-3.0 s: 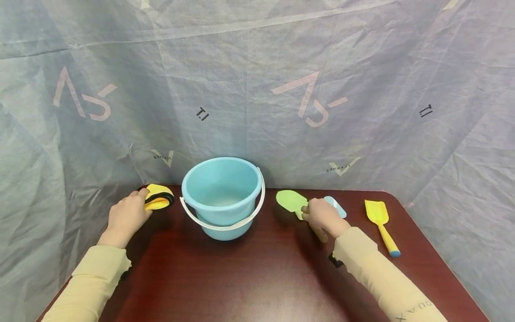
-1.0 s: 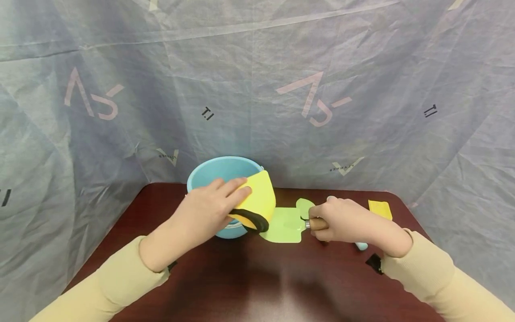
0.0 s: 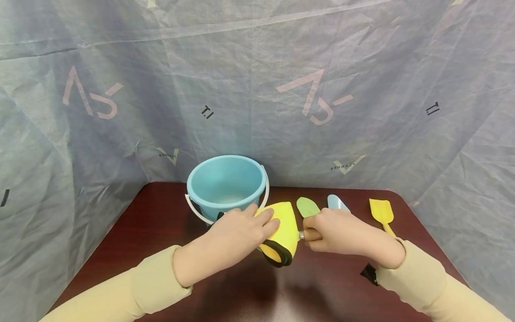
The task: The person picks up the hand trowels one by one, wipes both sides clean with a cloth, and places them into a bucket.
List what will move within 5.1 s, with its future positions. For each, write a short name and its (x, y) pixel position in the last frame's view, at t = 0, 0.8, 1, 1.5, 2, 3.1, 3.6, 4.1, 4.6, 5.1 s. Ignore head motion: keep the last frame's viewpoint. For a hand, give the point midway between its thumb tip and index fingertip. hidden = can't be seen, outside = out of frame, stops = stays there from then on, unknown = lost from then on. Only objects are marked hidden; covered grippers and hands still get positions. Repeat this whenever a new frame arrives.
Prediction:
yellow cloth with black trim: (280, 233) (282, 236) (280, 236) (272, 237) (262, 237) (233, 235) (235, 222) (249, 215) (273, 223) (286, 231)
left hand: (264, 226) (264, 234) (262, 234) (253, 232) (245, 230) (219, 230) (220, 218) (233, 206) (257, 211) (271, 220)
right hand: (317, 241) (316, 245) (317, 245) (324, 246) (327, 245) (338, 247) (339, 247) (334, 247) (325, 247) (320, 244)

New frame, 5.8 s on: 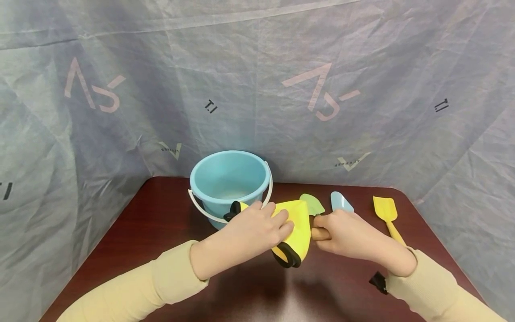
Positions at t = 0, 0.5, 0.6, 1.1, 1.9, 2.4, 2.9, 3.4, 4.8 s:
yellow cloth with black trim: (295, 230) (292, 230) (290, 231) (279, 231) (264, 231) (251, 232) (240, 235) (225, 231) (275, 223)
green trowel with wooden handle: (315, 233) (311, 235) (310, 235) (303, 235) (305, 236) (306, 237) (305, 236) (306, 237) (302, 239)
left hand: (277, 224) (275, 226) (274, 225) (262, 225) (248, 225) (235, 227) (223, 232) (211, 232) (258, 210)
right hand: (326, 239) (325, 240) (325, 240) (327, 240) (334, 239) (335, 241) (337, 241) (340, 240) (326, 243)

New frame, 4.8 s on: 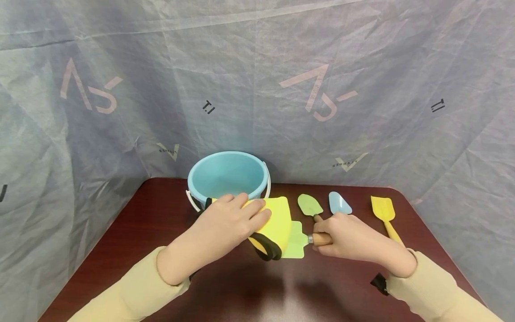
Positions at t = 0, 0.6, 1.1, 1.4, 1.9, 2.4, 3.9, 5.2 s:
yellow cloth with black trim: (273, 224) (286, 231) (290, 235) (290, 236) (285, 236) (275, 235) (242, 238) (251, 243)
green trowel with wooden handle: (300, 240) (305, 239) (309, 240) (309, 241) (304, 241) (303, 239) (306, 236) (301, 225)
left hand: (255, 211) (270, 222) (272, 229) (270, 232) (267, 231) (258, 229) (226, 231) (249, 243)
right hand: (324, 243) (322, 243) (323, 244) (323, 245) (325, 245) (329, 245) (339, 240) (327, 236)

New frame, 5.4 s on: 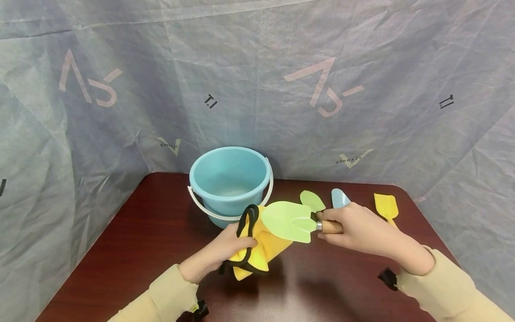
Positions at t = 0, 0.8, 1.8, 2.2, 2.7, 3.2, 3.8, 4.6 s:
yellow cloth with black trim: (258, 242) (264, 247) (259, 245) (254, 239) (247, 238) (237, 236) (229, 231) (221, 238)
green trowel with wooden handle: (303, 224) (297, 227) (297, 232) (300, 233) (304, 235) (306, 236) (310, 235) (312, 233)
left hand: (259, 240) (271, 235) (267, 237) (259, 236) (247, 235) (234, 234) (225, 229) (215, 239)
right hand: (331, 235) (328, 234) (326, 239) (331, 240) (335, 241) (337, 242) (339, 240) (345, 239)

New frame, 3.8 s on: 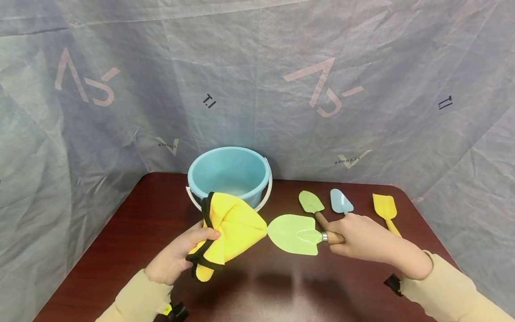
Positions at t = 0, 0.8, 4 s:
yellow cloth with black trim: (228, 233) (219, 239) (254, 238)
left hand: (224, 230) (213, 240) (256, 235)

